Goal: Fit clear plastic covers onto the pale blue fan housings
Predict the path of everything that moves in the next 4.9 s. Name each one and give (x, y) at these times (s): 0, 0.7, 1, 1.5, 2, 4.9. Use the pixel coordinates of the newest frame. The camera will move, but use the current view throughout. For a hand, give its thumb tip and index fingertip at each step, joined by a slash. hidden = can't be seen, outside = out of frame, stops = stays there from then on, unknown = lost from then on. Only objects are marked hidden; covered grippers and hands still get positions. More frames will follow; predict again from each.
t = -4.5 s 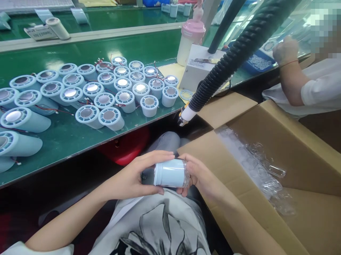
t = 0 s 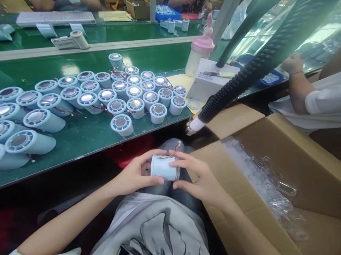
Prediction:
pale blue fan housing: (164, 168) (168, 178) (167, 177) (168, 181) (168, 183) (111, 54)
clear plastic cover: (170, 169) (171, 178) (171, 177) (172, 181) (174, 184) (112, 58)
pale blue fan housing: (122, 125) (122, 125) (122, 125) (122, 125) (122, 125) (130, 152)
left hand: (164, 183)/(167, 153) (162, 198)/(172, 159) (161, 197)/(171, 159) (159, 200)/(171, 163) (161, 201)/(172, 167) (122, 144)/(135, 147)
right hand: (173, 183)/(171, 166) (179, 185)/(175, 166) (180, 174)/(175, 165) (179, 162)/(176, 174) (180, 160)/(170, 196) (223, 174)/(204, 162)

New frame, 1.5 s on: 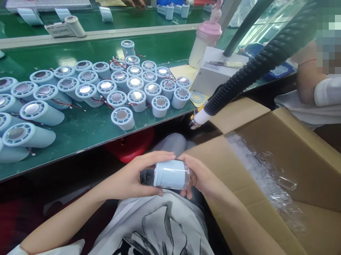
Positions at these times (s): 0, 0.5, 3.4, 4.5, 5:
pale blue fan housing: (170, 175) (170, 177) (108, 36) stops
clear plastic cover: (177, 175) (179, 178) (110, 41) stops
pale blue fan housing: (123, 118) (123, 118) (131, 146) (168, 162) (168, 166)
clear plastic cover: hidden hidden (218, 163) (175, 165) (176, 166)
left hand: (162, 194)/(174, 157) (163, 195)/(175, 161) (123, 138)/(136, 141) (169, 178)/(174, 150) (166, 183)/(173, 150)
right hand: (182, 156)/(178, 168) (183, 154)/(172, 189) (227, 168)/(207, 156) (180, 154)/(182, 165) (180, 180)/(178, 161)

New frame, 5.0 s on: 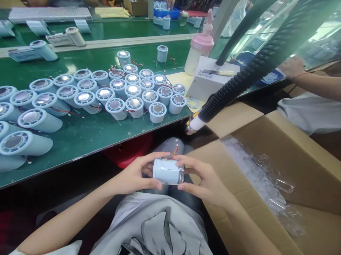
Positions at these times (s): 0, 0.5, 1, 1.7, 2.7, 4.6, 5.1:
pale blue fan housing: (166, 171) (168, 176) (169, 180) (173, 160) (179, 163) (124, 47) (124, 47)
clear plastic cover: (174, 172) (176, 177) (176, 181) (179, 164) (186, 165) (125, 52) (125, 52)
left hand: (164, 189)/(171, 156) (163, 200)/(173, 159) (161, 202)/(175, 163) (169, 176)/(175, 140) (176, 179)/(186, 149) (120, 45)/(115, 41) (115, 122)/(114, 101)
right hand: (178, 186)/(176, 167) (183, 184)/(178, 166) (183, 168)/(179, 172) (182, 150)/(172, 162) (190, 150)/(180, 176) unknown

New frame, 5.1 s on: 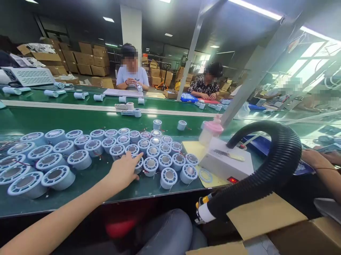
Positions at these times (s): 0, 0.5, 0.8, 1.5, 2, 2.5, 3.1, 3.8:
pale blue fan housing: (136, 164) (128, 234) outside outside outside outside outside (195, 230)
clear plastic cover: hidden outside (173, 245) outside outside outside outside (200, 239)
left hand: (134, 175)/(141, 156) (138, 201)/(135, 225) outside outside/(179, 244) outside/(180, 244) outside/(183, 251) outside/(182, 252) (192, 242)/(202, 209)

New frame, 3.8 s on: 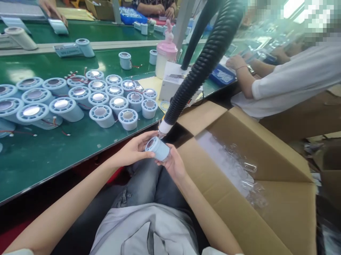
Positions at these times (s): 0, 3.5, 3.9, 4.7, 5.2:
pale blue fan housing: (37, 116) (51, 197) (114, 208) (124, 196) (123, 207)
clear plastic cover: hidden (140, 188) (135, 179) (132, 195) (132, 205)
left hand: (155, 156)/(160, 133) (50, 174)/(86, 178) (127, 194)/(133, 192) (136, 208)/(136, 173) (131, 226)/(136, 176)
right hand: (171, 147)/(165, 146) (151, 194)/(142, 180) (143, 185)/(132, 183) (143, 207)/(138, 185) (145, 214)/(140, 191)

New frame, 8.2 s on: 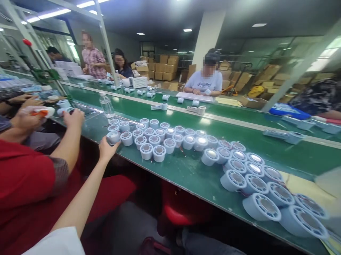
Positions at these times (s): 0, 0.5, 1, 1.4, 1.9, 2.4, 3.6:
pale blue fan housing: (210, 157) (210, 157) (209, 164) outside outside outside outside
left hand: (119, 142)/(110, 136) (200, 151)/(189, 146) (216, 166)/(211, 160) outside outside outside outside

